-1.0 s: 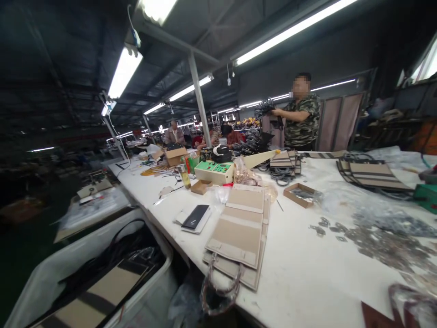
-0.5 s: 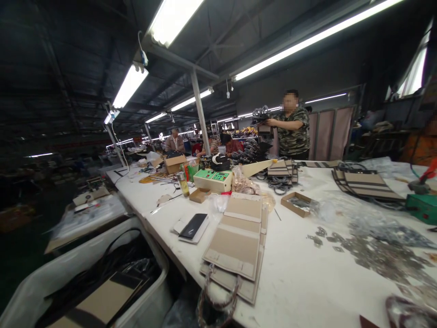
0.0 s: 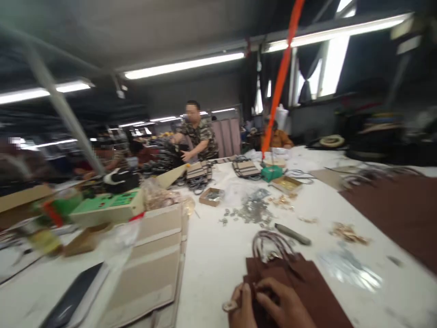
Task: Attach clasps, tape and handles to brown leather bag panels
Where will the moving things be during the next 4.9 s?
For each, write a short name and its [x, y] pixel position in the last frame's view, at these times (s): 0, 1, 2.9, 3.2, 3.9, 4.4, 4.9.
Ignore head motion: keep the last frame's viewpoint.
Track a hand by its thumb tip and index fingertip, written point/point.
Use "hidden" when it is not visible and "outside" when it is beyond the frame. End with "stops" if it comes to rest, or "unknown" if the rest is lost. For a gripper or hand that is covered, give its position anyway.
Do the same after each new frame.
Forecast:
brown leather bag panel with handles: [294, 293] [299, 296] [289, 284] [288, 292] [300, 316] [299, 319] [301, 321]
small gold clasp piece: hidden [356, 228] hidden hidden [315, 271] [311, 270] [308, 271]
left hand: [249, 278]/[255, 285] [302, 296]/[306, 287] [297, 283]/[287, 262] [305, 274]/[292, 267] [303, 267]/[298, 272] [303, 271]/[304, 273] [306, 273]/[308, 275]
right hand: [263, 297]/[261, 299] [358, 231]/[356, 231] unknown

